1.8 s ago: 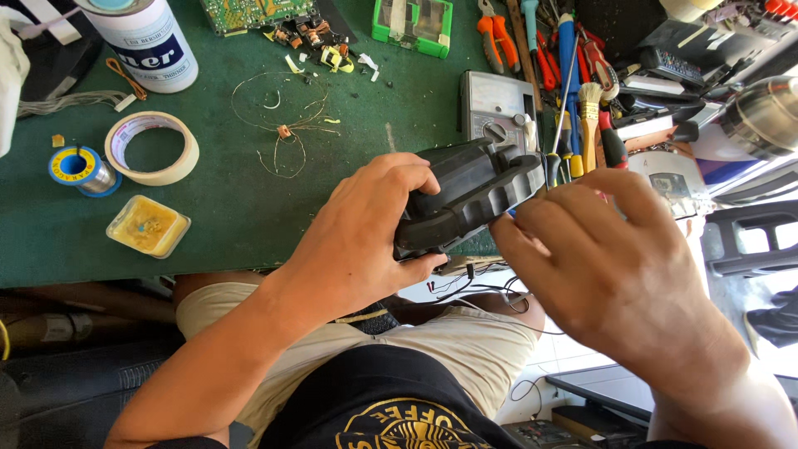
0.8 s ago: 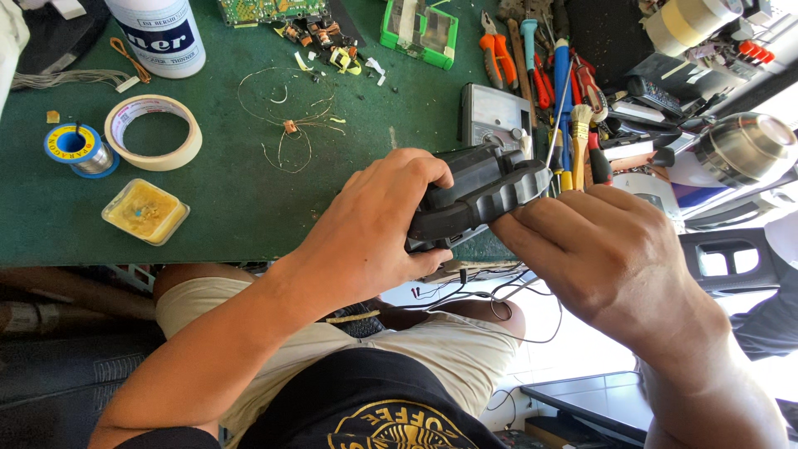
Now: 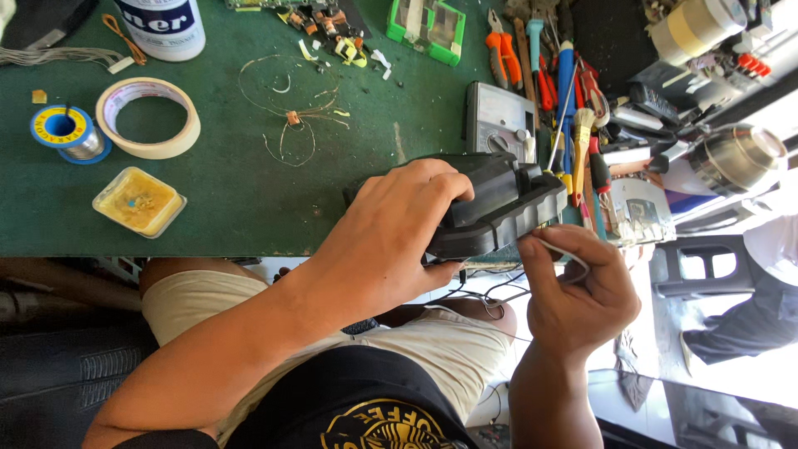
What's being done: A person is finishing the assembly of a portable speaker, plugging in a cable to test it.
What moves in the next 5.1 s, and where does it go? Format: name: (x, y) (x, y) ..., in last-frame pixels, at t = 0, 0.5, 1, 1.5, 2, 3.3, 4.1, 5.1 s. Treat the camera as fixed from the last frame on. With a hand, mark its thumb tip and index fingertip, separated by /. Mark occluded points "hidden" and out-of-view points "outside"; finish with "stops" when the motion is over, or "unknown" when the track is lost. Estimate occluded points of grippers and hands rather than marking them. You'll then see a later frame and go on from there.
black and blue portable speaker: (471, 203) (469, 204) (467, 207) (443, 154) (410, 132) (443, 164) (466, 157) (468, 214)
white charging cable: (576, 264) (570, 266) (561, 269) (548, 201) (548, 201) (498, 229) (634, 232) (531, 293)
left hand: (453, 271)/(466, 198) (452, 272)/(463, 201) (451, 273)/(462, 200) (430, 186)/(420, 105) (401, 99)/(380, 43) (435, 157)/(423, 88) (446, 199)/(424, 139) (442, 288)/(451, 214)
right hand: (526, 236)/(552, 236) (525, 242)/(548, 244) (521, 242)/(541, 246) (618, 182)/(584, 155) (517, 198)/(503, 182) (458, 99)/(473, 109) (677, 137)/(695, 115) (546, 267)/(540, 259)

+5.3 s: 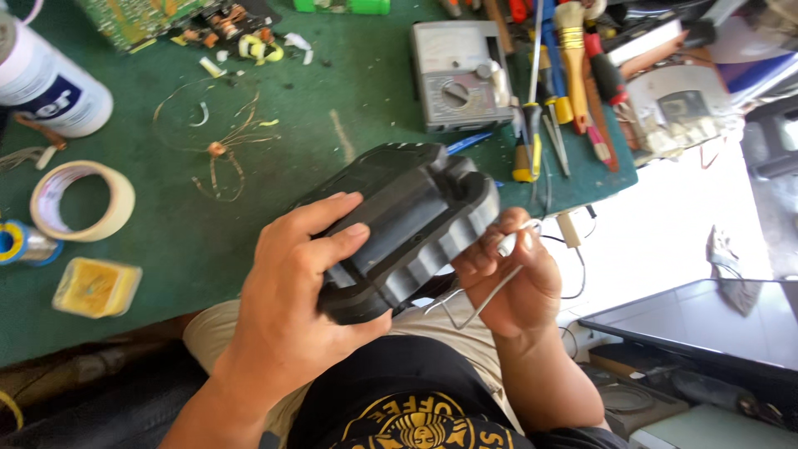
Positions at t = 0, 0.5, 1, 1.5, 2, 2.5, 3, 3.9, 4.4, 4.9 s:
black and blue portable speaker: (393, 222) (397, 224) (403, 220) (401, 221) (396, 221) (393, 222) (372, 191) (321, 132) (479, 155) (691, 77)
white charging cable: (496, 289) (512, 291) (543, 308) (533, 307) (533, 303) (536, 301) (482, 213) (402, 191) stops
left hand: (390, 300)/(355, 237) (399, 312)/(362, 238) (416, 304)/(368, 235) (413, 308)/(373, 238) (411, 312)/(374, 239) (409, 311)/(369, 238) (370, 251)/(324, 176) (288, 132)/(254, 53) (391, 194)/(360, 36) (392, 204)/(385, 141)
right hand: (520, 241)/(508, 232) (534, 256)/(530, 246) (482, 277)/(498, 272) (470, 265)/(491, 269) (469, 265)/(494, 263) (474, 260)/(491, 264) (473, 283)/(494, 173) (429, 116)/(429, 74) (625, 97)/(607, 54) unknown

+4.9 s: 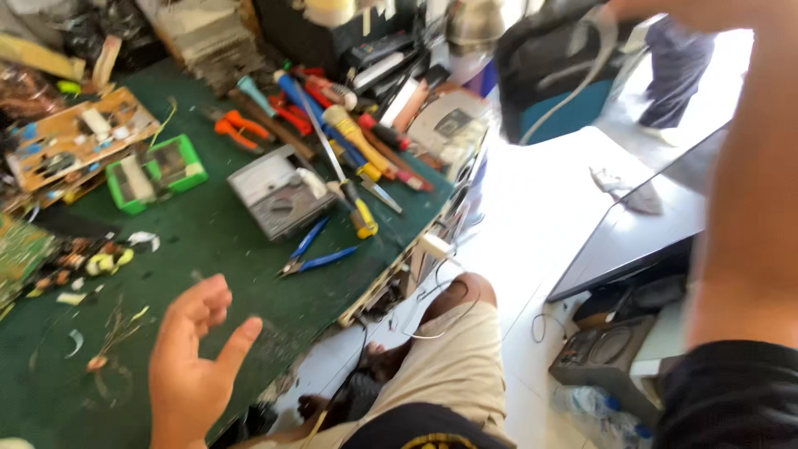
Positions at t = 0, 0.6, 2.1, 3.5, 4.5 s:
black and blue portable speaker: (403, 123) (468, 61) hidden hidden (310, 138)
small copper wire coil with loose leads: (97, 363) (97, 363) (97, 363) (157, 239) (174, 254)
blue-handled wire cutters: (312, 254) (312, 254) (290, 265) (187, 258) (187, 258)
left hand: (249, 325)/(218, 284) (258, 331)/(241, 317) (79, 383)/(86, 362) (107, 240)/(94, 234) outside

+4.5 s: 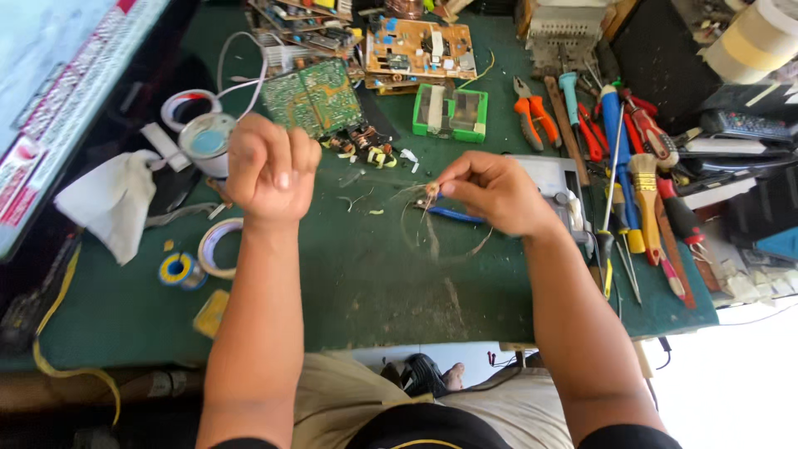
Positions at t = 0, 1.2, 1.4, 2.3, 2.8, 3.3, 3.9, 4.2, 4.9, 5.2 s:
small copper wire coil with loose leads: (431, 190) (406, 327) (422, 323) (413, 234) (407, 236) (397, 223) (398, 220) (400, 227) (419, 238) (421, 247)
left hand: (247, 138)/(281, 131) (407, 340)/(407, 324) (423, 335)/(419, 317) (417, 246)/(411, 226) (402, 238)/(406, 227) (395, 228)/(392, 223) (394, 227)/(395, 214) (398, 235)/(397, 219) (418, 249)/(411, 236) (423, 250)/(422, 236)
right hand: (446, 190)/(443, 182) (554, 314)/(551, 295) (572, 354)/(583, 310) (439, 238)/(435, 230) (450, 226)/(453, 212) (553, 217)/(572, 202) (427, 273)/(425, 265) (410, 248)/(412, 245) (427, 246)/(434, 229) (448, 274)/(444, 274)

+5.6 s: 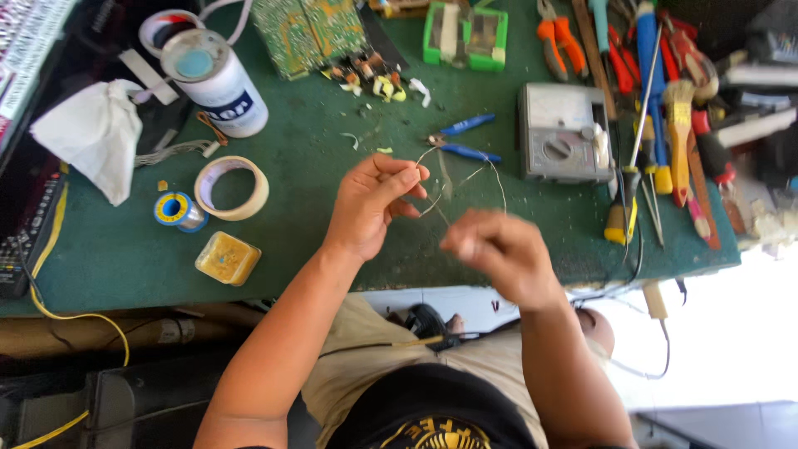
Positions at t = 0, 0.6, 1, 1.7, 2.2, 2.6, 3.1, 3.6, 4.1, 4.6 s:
small copper wire coil with loose leads: (415, 168) (413, 166) (430, 183) (442, 203) (451, 210) (462, 218) (440, 218) (442, 242) (400, 206) (406, 219)
left hand: (415, 176)/(414, 168) (410, 170)/(407, 167) (432, 191)/(420, 185) (450, 217)/(436, 187) (457, 218)/(446, 191) (467, 226)/(461, 200) (445, 229)/(437, 202) (447, 250)/(434, 227) (392, 214)/(374, 194) (406, 228)/(386, 205)
right hand: (455, 249)/(452, 247) (516, 238)/(516, 233) (511, 266)/(528, 268) (448, 217)/(453, 212) (461, 210)/(466, 202) (466, 247)/(471, 243) (471, 246)/(471, 251) (511, 262)/(502, 255) (526, 294)/(516, 291) (542, 246)/(532, 237)

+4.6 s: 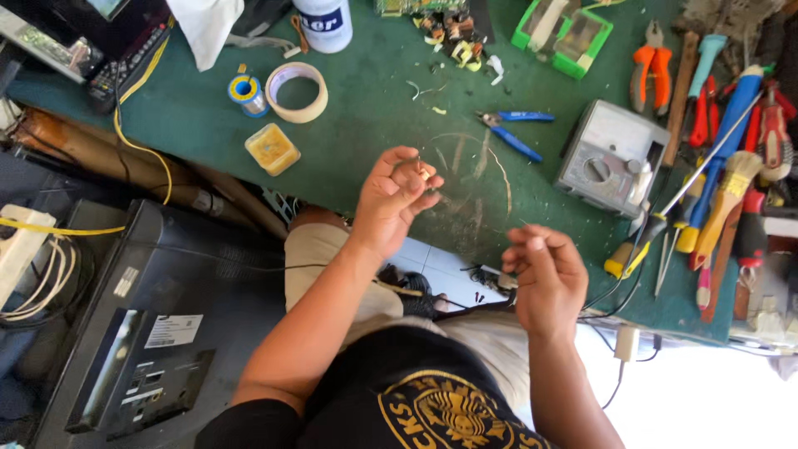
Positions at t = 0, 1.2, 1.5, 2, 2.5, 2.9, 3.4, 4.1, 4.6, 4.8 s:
small copper wire coil with loose leads: (424, 172) (468, 223) (464, 218) (463, 214) (462, 204) (467, 207) (463, 209) (441, 201) (418, 170) (429, 180)
left hand: (421, 180)/(412, 154) (475, 239)/(457, 204) (468, 230)/(452, 194) (469, 229)/(451, 192) (471, 219)/(450, 183) (470, 208)/(473, 187) (458, 208)/(469, 197) (439, 206)/(448, 195) (416, 177)/(428, 164) (426, 187)/(437, 174)
right hand: (535, 243)/(530, 232) (465, 234)/(472, 233) (459, 235)/(479, 222) (467, 228)/(492, 219) (469, 216)/(485, 213) (476, 209)/(480, 210) (475, 221)/(484, 218) (540, 226)/(545, 200) (497, 257)/(498, 248) (514, 287)/(540, 223)

